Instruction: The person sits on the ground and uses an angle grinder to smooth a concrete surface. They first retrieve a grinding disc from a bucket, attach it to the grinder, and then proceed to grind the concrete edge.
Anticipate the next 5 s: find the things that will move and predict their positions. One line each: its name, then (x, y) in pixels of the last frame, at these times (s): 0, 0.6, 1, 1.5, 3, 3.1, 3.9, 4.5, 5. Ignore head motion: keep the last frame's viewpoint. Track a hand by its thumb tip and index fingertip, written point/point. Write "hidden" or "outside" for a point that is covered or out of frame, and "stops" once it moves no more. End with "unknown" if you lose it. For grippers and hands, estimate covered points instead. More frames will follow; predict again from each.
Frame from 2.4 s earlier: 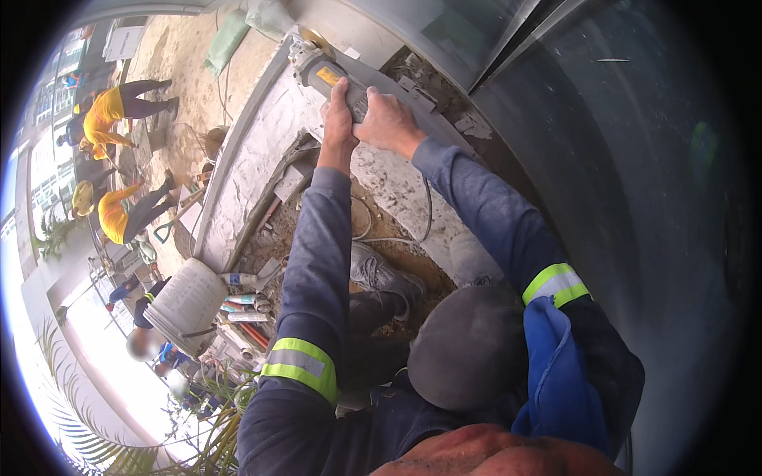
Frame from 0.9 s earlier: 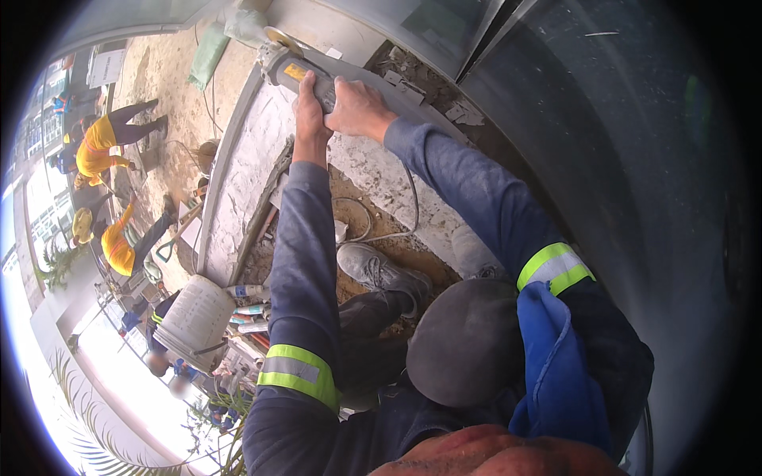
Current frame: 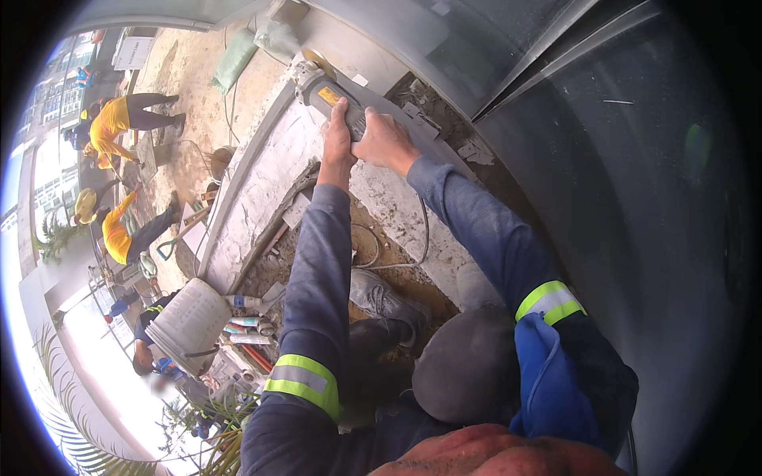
gray angle grinder with yellow label: (331, 100) (331, 99) (331, 99) (337, 106) (337, 111) (337, 111) (346, 119) (340, 112) (351, 125)
left hand: (340, 100)/(351, 100) (343, 101)/(353, 102) (341, 99)/(352, 100) (348, 107)/(359, 107) (346, 114)/(359, 114) (346, 112)/(360, 112) (355, 122)/(369, 120) (348, 113)/(364, 111) (361, 127)/(375, 126)
right hand: (359, 141)/(369, 123) (355, 141)/(370, 124) (359, 138)/(368, 123) (365, 149)/(376, 134) (375, 156)/(378, 135) (374, 155)/(377, 133) (378, 165)/(387, 141) (374, 156)/(377, 139) (387, 174)/(393, 154)

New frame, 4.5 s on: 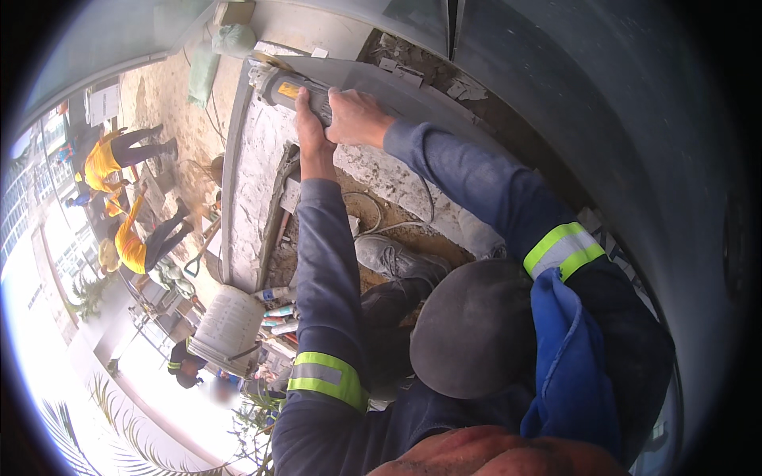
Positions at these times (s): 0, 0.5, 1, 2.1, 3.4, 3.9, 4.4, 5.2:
gray angle grinder with yellow label: (293, 93) (307, 101) (299, 101) (308, 102) (315, 105) (314, 104) (327, 112) (319, 108)
left hand: (301, 90)/(318, 83) (317, 99)/(334, 93) (307, 98)/(325, 90) (315, 100)/(335, 93) (322, 103)/(342, 96) (321, 103)/(340, 95) (334, 111)/(353, 102) (327, 106)/(348, 97)
right hand: (339, 124)/(339, 105) (357, 137)/(359, 115) (346, 134)/(348, 114) (357, 137)/(356, 117) (361, 142)/(363, 118) (361, 141)/(362, 121) (378, 152)/(377, 127) (369, 147)/(369, 125)

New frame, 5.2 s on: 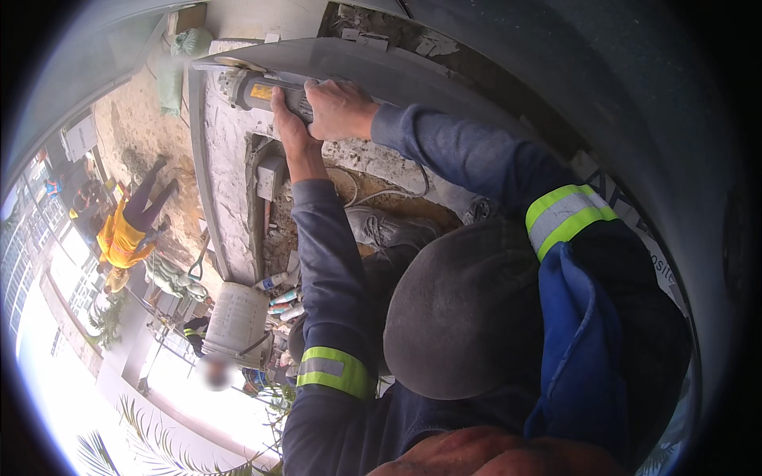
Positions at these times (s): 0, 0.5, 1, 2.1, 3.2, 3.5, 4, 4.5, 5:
gray angle grinder with yellow label: (265, 94) (283, 97) (288, 98) (292, 98) (290, 98) (287, 98) (281, 96) (285, 96) (293, 100)
left hand: (273, 90)/(294, 76) (291, 93)/(309, 81) (296, 95)/(315, 83) (301, 97)/(319, 84) (299, 95)/(316, 85) (296, 96)/(313, 84) (291, 93)/(309, 81) (294, 94)/(313, 83) (302, 96)/(320, 86)
right hand: (322, 121)/(319, 99) (342, 128)/(338, 100) (347, 130)/(343, 101) (353, 134)/(352, 107) (347, 132)/(347, 107) (346, 130)/(345, 107) (338, 127)/(337, 105) (343, 130)/(342, 105) (350, 132)/(349, 103)

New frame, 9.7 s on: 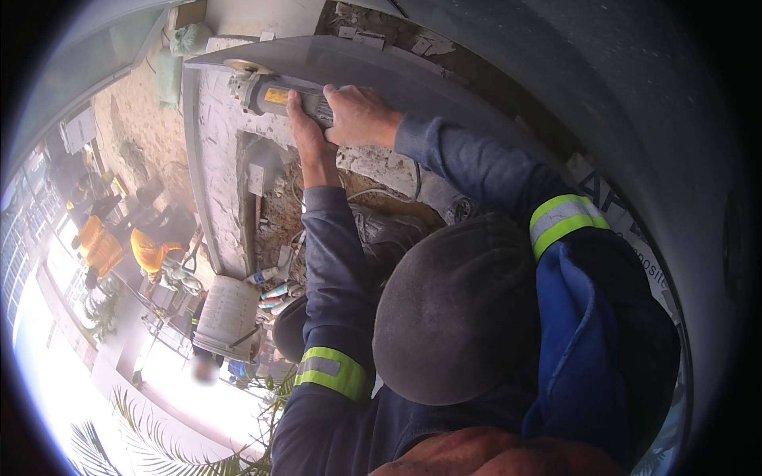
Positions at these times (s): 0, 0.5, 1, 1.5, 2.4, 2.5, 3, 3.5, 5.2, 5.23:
gray angle grinder with yellow label: (280, 98) (282, 99) (289, 104) (287, 100) (294, 104) (292, 102) (281, 100) (299, 105) stops
left hand: (289, 93)/(308, 83) (290, 95)/(311, 84) (297, 101)/(319, 88) (294, 98)/(314, 86) (303, 101)/(324, 90) (301, 100)/(322, 89) (293, 95)/(311, 85) (308, 102)/(329, 92) stops
right hand: (336, 127)/(335, 101) (339, 130)/(338, 103) (350, 138)/(348, 109) (343, 133)/(342, 108) (354, 139)/(353, 111) (351, 137)/(350, 111) (338, 131)/(337, 109) (360, 142)/(359, 114) (350, 139)/(352, 113) (349, 139)/(351, 112)

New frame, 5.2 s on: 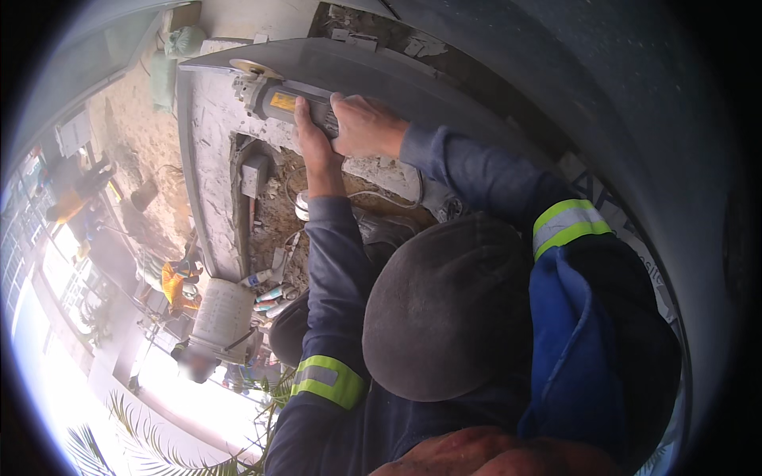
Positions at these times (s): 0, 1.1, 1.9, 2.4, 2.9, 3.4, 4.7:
gray angle grinder with yellow label: (287, 104) (293, 103) (293, 102) (298, 104) (287, 102) (307, 108) (316, 105)
left hand: (296, 101)/(316, 92) (304, 100)/(325, 91) (302, 98)/(322, 90) (308, 100)/(330, 92) (295, 99)/(316, 88) (316, 106)/(335, 96) (328, 100)/(342, 94)
right hand: (341, 136)/(343, 109) (350, 137)/(353, 111) (346, 140)/(351, 112) (354, 140)/(359, 112) (344, 132)/(342, 109) (367, 144)/(366, 115) (363, 140)/(371, 112)

